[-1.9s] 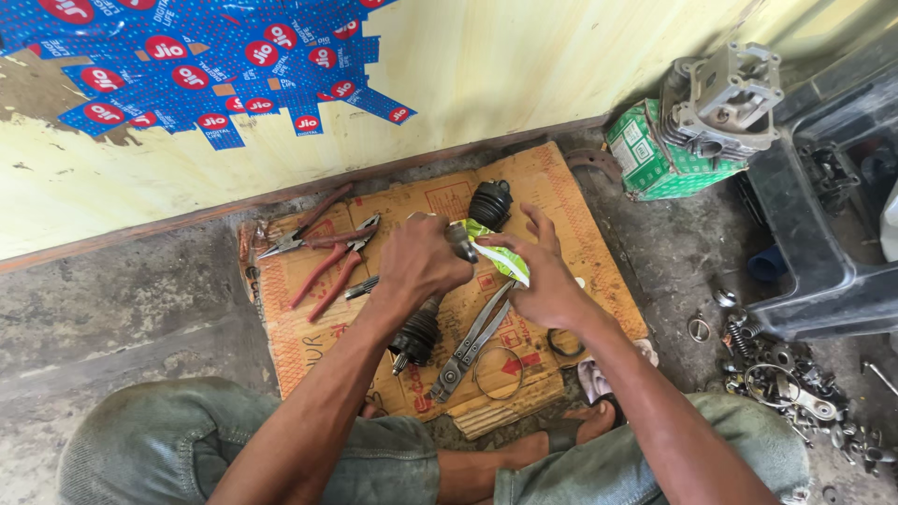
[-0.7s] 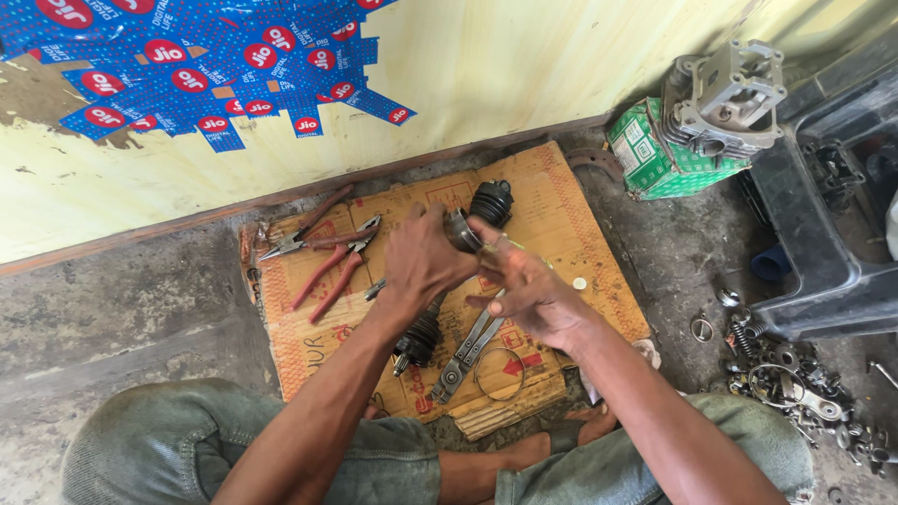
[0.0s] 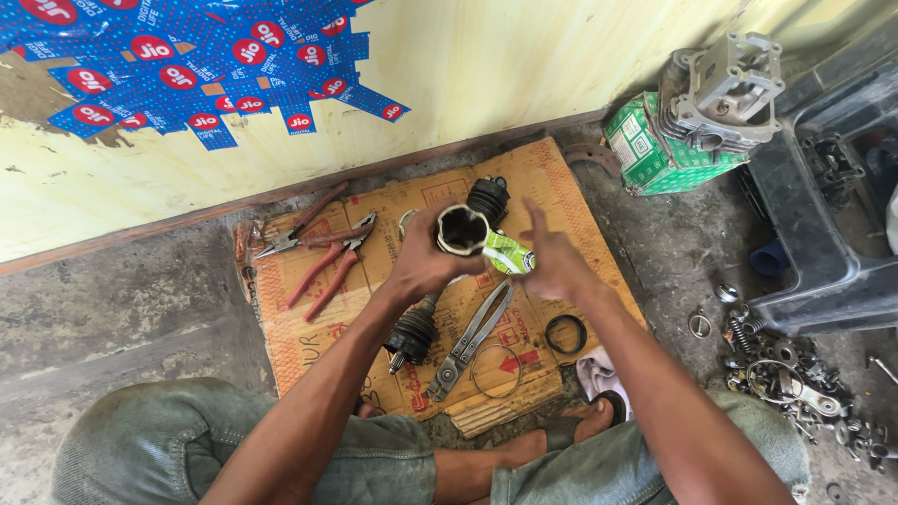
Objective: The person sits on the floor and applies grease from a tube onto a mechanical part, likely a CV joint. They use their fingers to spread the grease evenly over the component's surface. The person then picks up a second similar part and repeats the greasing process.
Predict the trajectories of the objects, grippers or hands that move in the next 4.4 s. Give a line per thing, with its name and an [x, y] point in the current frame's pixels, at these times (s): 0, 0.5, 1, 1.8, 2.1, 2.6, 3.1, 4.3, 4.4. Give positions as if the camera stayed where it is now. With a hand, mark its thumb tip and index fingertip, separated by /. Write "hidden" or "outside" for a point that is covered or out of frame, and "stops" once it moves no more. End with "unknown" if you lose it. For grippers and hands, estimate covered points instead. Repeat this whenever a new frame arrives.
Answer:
green and white grease pouch: [507, 254] [523, 219] [572, 200] [510, 204] [509, 204] [497, 211] [485, 208] [454, 184] [453, 184]
steel CV joint housing: [460, 231] [474, 280] [476, 284] [440, 285] stops
left hand: [484, 263]/[475, 231] [455, 299]/[464, 278] [455, 300]/[469, 262] [517, 296]/[503, 240] [531, 292]/[522, 261] [518, 289]/[527, 248] [506, 240]/[512, 235] [488, 235]/[461, 214] [477, 234]/[459, 221]
right hand: [508, 283]/[526, 190] [539, 263]/[555, 187] [551, 236]/[568, 175] [493, 245]/[537, 173] [513, 260]/[542, 165] [490, 264]/[530, 180] [479, 261]/[554, 140] [528, 228]/[567, 178] [524, 234]/[556, 185]

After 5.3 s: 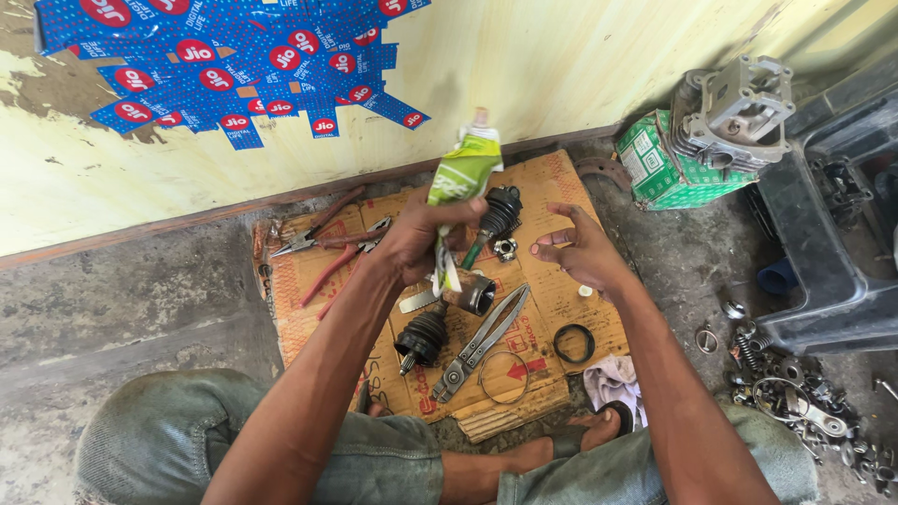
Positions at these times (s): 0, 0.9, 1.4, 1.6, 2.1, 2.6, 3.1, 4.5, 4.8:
green and white grease pouch: [460, 194] [483, 217] [537, 267] [566, 267] [559, 275] [518, 306] [509, 296] stops
steel CV joint housing: [470, 292] [470, 292] [470, 292] [480, 290] stops
left hand: [483, 208]/[477, 197] [507, 256]/[503, 234] [551, 318]/[504, 304] [477, 313]/[462, 277] [464, 305]/[488, 275] [472, 297]/[489, 265] [473, 299]/[491, 266] [474, 300]/[489, 270] [487, 302]/[490, 269]
right hand: [532, 252]/[550, 209] [525, 242]/[532, 202] [511, 245]/[510, 201] [527, 252]/[545, 202] [527, 299]/[538, 245] [531, 333]/[522, 292] [533, 313]/[525, 296] [516, 311]/[512, 279] [517, 309]/[509, 274]

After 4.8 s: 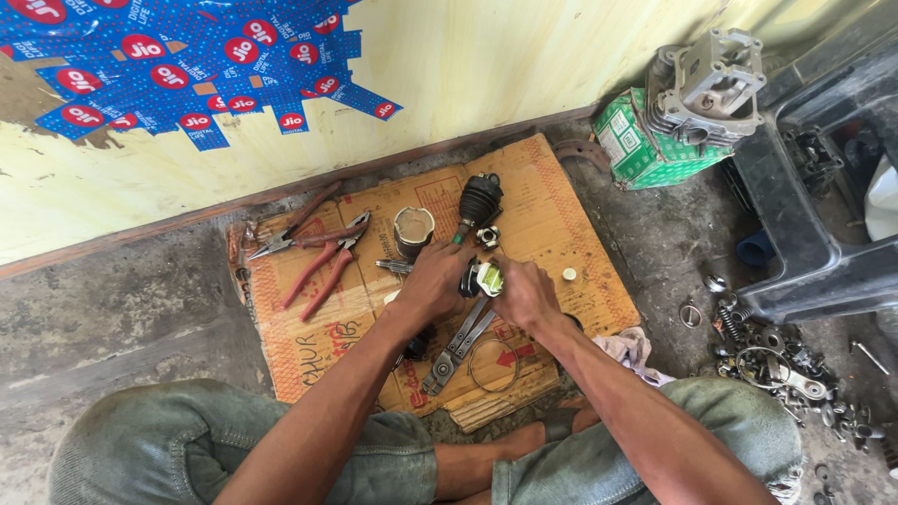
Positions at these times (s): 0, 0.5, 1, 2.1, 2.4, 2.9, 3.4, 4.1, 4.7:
green and white grease pouch: [491, 281] [514, 297] [493, 282] [497, 280] [505, 276] [565, 296] [517, 251] [521, 220] [457, 200]
steel CV joint housing: [467, 278] [469, 278] [469, 278] [468, 276] [470, 278] [471, 282] [438, 274] stops
left hand: [471, 293]/[472, 260] [461, 297]/[472, 261] [460, 294]/[471, 263] [455, 294]/[473, 252] [457, 298]/[477, 247] [466, 298]/[484, 234] [533, 291]/[521, 275] [522, 287]/[527, 244] [488, 248]/[477, 214]
right hand: [501, 298]/[491, 263] [503, 302]/[496, 266] [511, 297]/[493, 263] [510, 300]/[504, 282] [516, 295]/[509, 275] [517, 281]/[534, 267] [515, 204]/[516, 197] [479, 238]/[484, 194] [523, 216]/[536, 182]

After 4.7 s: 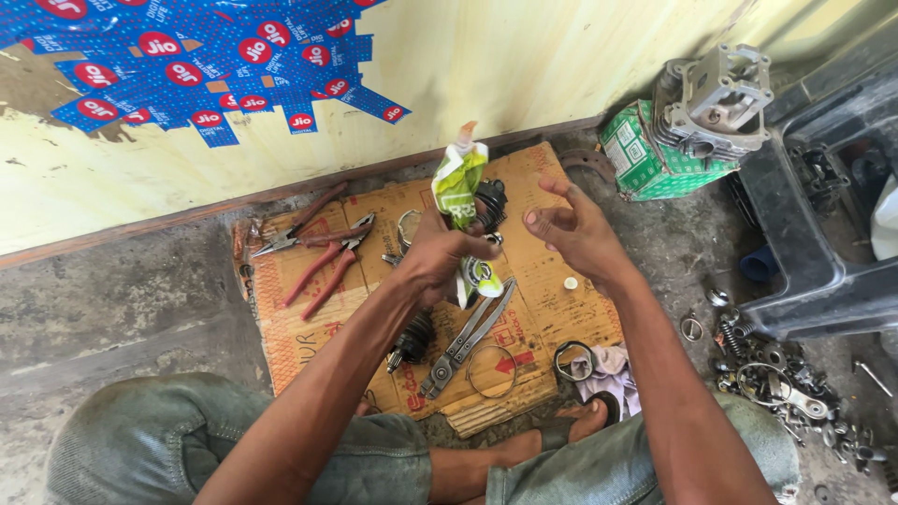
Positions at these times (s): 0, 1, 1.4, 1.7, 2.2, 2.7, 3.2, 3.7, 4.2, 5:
green and white grease pouch: [462, 203] [474, 216] [480, 249] [492, 270] [523, 266] [572, 280] [503, 288] [498, 289] [499, 281] [519, 258]
steel CV joint housing: [441, 277] [441, 277] [441, 277] [441, 277] [441, 277] [469, 285] [474, 279] [475, 279] [477, 279] [476, 269]
left hand: [492, 252]/[482, 218] [508, 246]/[498, 216] [493, 271]/[493, 272] [515, 285]/[503, 276] [538, 328]/[514, 317] [452, 298]/[468, 261] [458, 286]/[467, 267] [457, 290]/[471, 259] [458, 289]/[469, 264] [477, 297]/[475, 263]
right hand: [527, 220]/[541, 187] [518, 248]/[525, 215] [516, 257]/[515, 224] [510, 256]/[499, 210] [518, 234]/[508, 194] [533, 256]/[545, 223] [523, 299]/[507, 263] [517, 286]/[498, 267] [524, 279]/[507, 263] [507, 254]/[518, 244]

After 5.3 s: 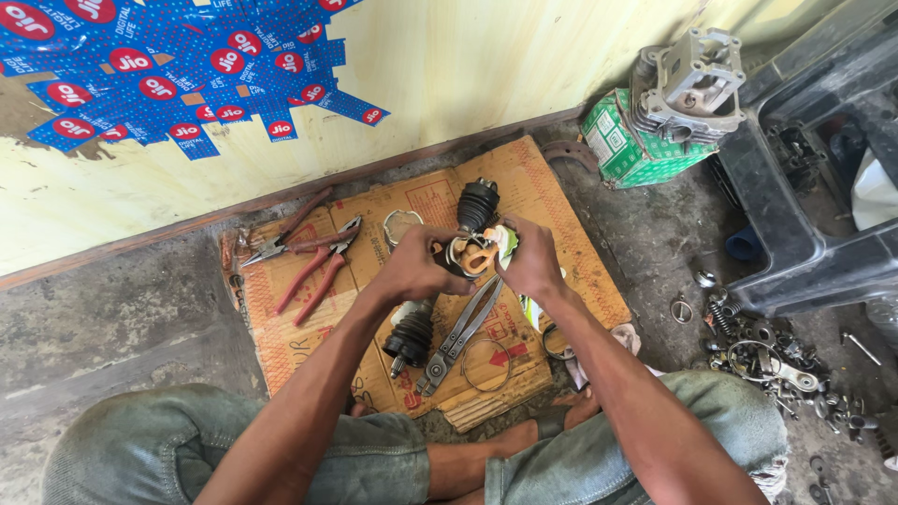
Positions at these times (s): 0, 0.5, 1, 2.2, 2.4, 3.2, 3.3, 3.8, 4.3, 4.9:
green and white grease pouch: [511, 258] [506, 248] [502, 235] [567, 242] [565, 244] [531, 242] [523, 246] [447, 198] [486, 221] [474, 211]
steel CV joint housing: [466, 255] [462, 242] [464, 249] [447, 269] [455, 271] [460, 292] [460, 295] [464, 310] stops
left hand: [467, 292]/[471, 249] [464, 282]/[477, 234] [461, 287]/[480, 239] [451, 294]/[447, 256] [461, 281]/[455, 252] [522, 292]/[505, 241] [527, 300]/[520, 267] [480, 264]/[464, 250] [499, 283]/[491, 259] [498, 291]/[487, 271]
right hand: [494, 250]/[497, 234] [486, 239]/[485, 212] [492, 251]/[487, 174] [541, 212]/[570, 155] [538, 221]/[565, 166] [515, 213]/[531, 160] [505, 213]/[518, 158] [480, 244]/[502, 184] [470, 244]/[505, 181] [467, 234]/[491, 177]

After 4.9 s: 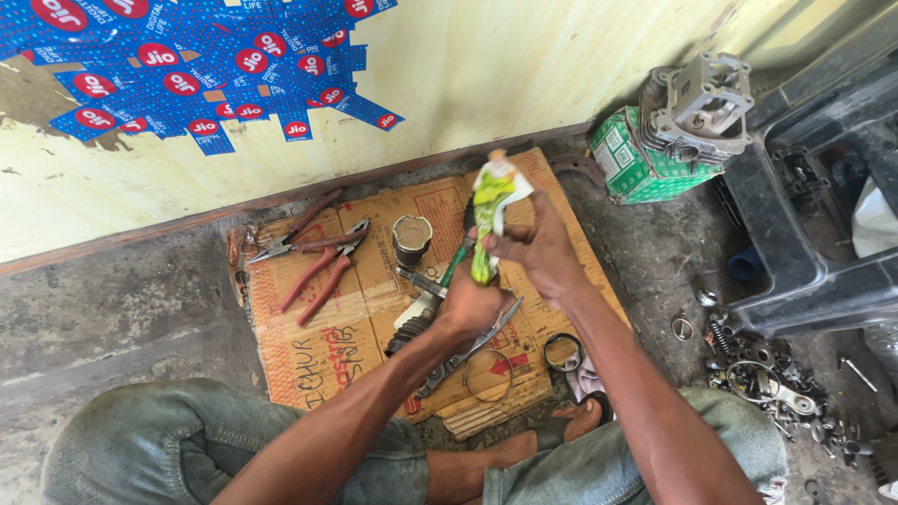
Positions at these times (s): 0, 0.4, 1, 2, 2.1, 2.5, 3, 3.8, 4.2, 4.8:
green and white grease pouch: [490, 217] [494, 221] [492, 227] [460, 217] [457, 206] [431, 220] [457, 234] [513, 247] [587, 217] [564, 219]
steel CV joint housing: [477, 314] [477, 314] [477, 314] [477, 314] [477, 314] [477, 314] [477, 314] [477, 314] [483, 312] [481, 268]
left hand: [509, 297]/[499, 277] [502, 278]/[503, 266] [496, 278]/[497, 263] [484, 231]/[479, 222] [485, 230]/[473, 215] [456, 245]/[438, 231] [492, 250]/[474, 230] [521, 267]/[515, 247] [468, 333]/[475, 295] [477, 289]/[476, 261]
right hand: [483, 239]/[508, 184] [493, 240]/[506, 193] [482, 259]/[519, 180] [520, 234]/[546, 186] [518, 239]/[539, 190] [514, 243]/[529, 198] [515, 246]/[527, 204] [499, 239]/[484, 214] [563, 212]/[572, 174] [560, 237]/[549, 210]

